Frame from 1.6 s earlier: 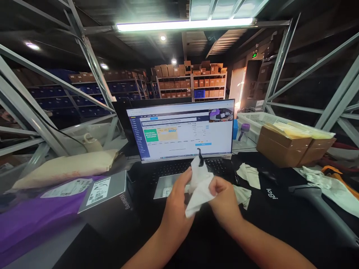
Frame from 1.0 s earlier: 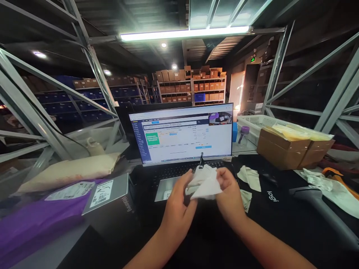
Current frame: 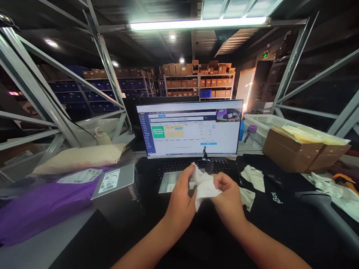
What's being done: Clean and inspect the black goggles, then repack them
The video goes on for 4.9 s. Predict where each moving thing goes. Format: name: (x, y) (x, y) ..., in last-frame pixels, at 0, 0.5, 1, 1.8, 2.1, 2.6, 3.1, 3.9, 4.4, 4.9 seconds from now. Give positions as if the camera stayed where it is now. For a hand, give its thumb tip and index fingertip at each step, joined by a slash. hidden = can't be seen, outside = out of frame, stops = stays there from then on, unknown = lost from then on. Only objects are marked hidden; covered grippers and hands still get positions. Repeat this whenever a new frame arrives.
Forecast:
black goggles: (204, 170) (206, 170) (211, 172) (208, 172) (209, 175) (199, 185) (207, 194) (205, 202) (203, 202) (204, 199)
white tissue: (205, 186) (206, 185) (217, 179) (208, 183) (213, 184) (223, 189) (226, 206) (225, 213) (224, 214) (224, 216)
left hand: (197, 187)/(193, 167) (200, 190)/(196, 169) (198, 192)/(204, 171) (197, 190)/(199, 168) (198, 194)/(203, 171) (182, 180)/(187, 164) (194, 193)/(205, 179) (194, 196)/(203, 189) (193, 194)/(203, 188) (190, 193)/(201, 186)
right hand: (202, 192)/(216, 191) (207, 187)/(220, 188) (217, 176)/(228, 175) (208, 187)/(220, 187) (212, 183)/(227, 184) (229, 188)/(245, 184) (226, 201)/(234, 203) (224, 209)/(240, 208) unknown

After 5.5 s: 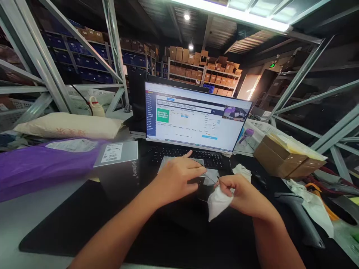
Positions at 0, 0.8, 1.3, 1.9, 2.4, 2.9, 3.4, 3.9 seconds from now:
black goggles: (209, 183) (207, 177) (209, 178) (209, 177) (212, 164) (220, 166) (215, 162) (224, 168)
white tissue: (219, 202) (202, 192) (204, 193) (208, 191) (217, 179) (228, 179) (214, 176) (237, 172)
left hand: (197, 178)/(208, 176) (198, 177)/(207, 175) (198, 177)/(207, 176) (202, 179)/(215, 174) (207, 187)/(208, 163) (205, 190)/(216, 178) (204, 181)/(211, 165) (202, 185)/(216, 182)
right hand: (222, 197)/(232, 195) (212, 194)/(219, 194) (213, 194)/(223, 194) (222, 193)/(229, 192) (219, 185)/(231, 186) (229, 176)/(243, 176) (216, 179)/(229, 185) (236, 164)/(248, 169)

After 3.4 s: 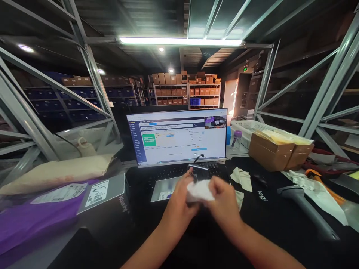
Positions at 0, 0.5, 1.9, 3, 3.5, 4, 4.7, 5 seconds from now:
black goggles: (200, 176) (210, 180) (204, 175) (204, 177) (204, 180) (207, 190) (210, 207) (211, 209)
white tissue: (200, 191) (222, 181) (196, 194) (204, 182) (211, 180) (254, 173) (229, 225) (236, 221)
left hand: (195, 198)/(197, 180) (193, 203)/(205, 196) (194, 195)/(193, 195) (193, 193)/(194, 189) (193, 192)/(198, 188) (192, 198)/(201, 196) (203, 211)/(205, 213) (200, 213)/(202, 217)
right hand: (203, 194)/(216, 197) (218, 174)/(233, 174) (196, 198)/(212, 205) (207, 189)/(221, 192) (213, 177)/(228, 179) (252, 175)/(268, 175) (231, 211)/(237, 206) (235, 211)/(243, 201)

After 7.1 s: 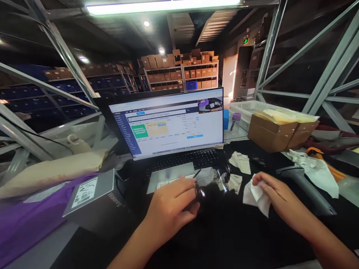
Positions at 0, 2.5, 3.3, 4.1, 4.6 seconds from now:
black goggles: (212, 187) (235, 210) (238, 211) (221, 188) (220, 194)
white tissue: (256, 196) hidden hidden hidden outside
small clear spray bottle: hidden (307, 239) (256, 223) outside outside
left hand: (194, 199)/(201, 194) (225, 189)/(235, 204) (230, 193)/(240, 210) (218, 191)/(218, 194) (213, 184)/(224, 196)
right hand: (261, 182)/(256, 186) (286, 242)/(282, 218) (255, 228)/(247, 202) outside outside

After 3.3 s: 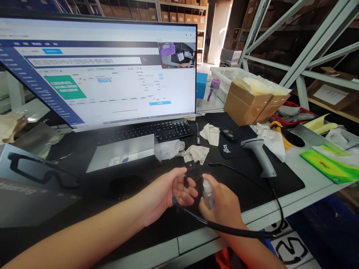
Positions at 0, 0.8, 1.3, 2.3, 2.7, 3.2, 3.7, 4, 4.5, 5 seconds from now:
black goggles: (191, 187) (180, 163) (172, 172) (178, 190) (177, 192) (179, 192) (177, 192) (160, 183) (188, 182) (192, 182)
white tissue: hidden hidden (330, 189) (191, 172) (187, 180) (197, 167) (202, 164) (232, 170) (248, 181) (243, 183)
small clear spray bottle: (208, 194) (354, 166) (320, 168) stops
left hand: (187, 169)/(194, 185) (176, 166)/(177, 169) (167, 161)/(177, 173) (175, 182)/(186, 197) (176, 183)/(185, 197) (176, 184)/(186, 198) (175, 184)/(185, 198) (163, 195)/(169, 192) (165, 190)/(170, 188) (167, 193)/(171, 191)
right hand: (208, 197)/(204, 175) (329, 162)/(351, 160) (337, 175)/(335, 165) (196, 175)/(189, 180) (193, 177)/(187, 182) (198, 174)/(189, 178) (206, 171)/(197, 173) (237, 162)/(243, 161) (251, 174)/(259, 171) (247, 182)/(255, 178)

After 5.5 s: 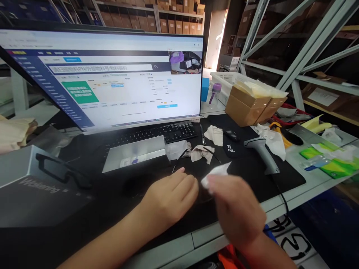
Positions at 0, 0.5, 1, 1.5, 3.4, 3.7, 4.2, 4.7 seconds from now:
black goggles: (201, 187) (211, 186) (221, 172) (206, 184) (213, 184) (219, 177) (212, 166) (214, 186)
white tissue: (216, 175) (248, 173) (215, 179) (224, 161) (249, 165) (206, 190) (211, 178) (240, 167)
left hand: (192, 192)/(199, 189) (188, 192)/(193, 192) (192, 191)/(197, 188) (191, 188)/(195, 186) (192, 194)/(197, 193) (194, 192)/(196, 195) (195, 191)/(196, 193) (192, 194)/(196, 197)
right hand: (220, 185)/(209, 182) (247, 175)/(247, 170) (217, 194)/(204, 191) (224, 177)/(213, 175) (250, 182)/(251, 178) (206, 213)/(199, 207) (211, 191)/(202, 186) (243, 170)/(245, 162)

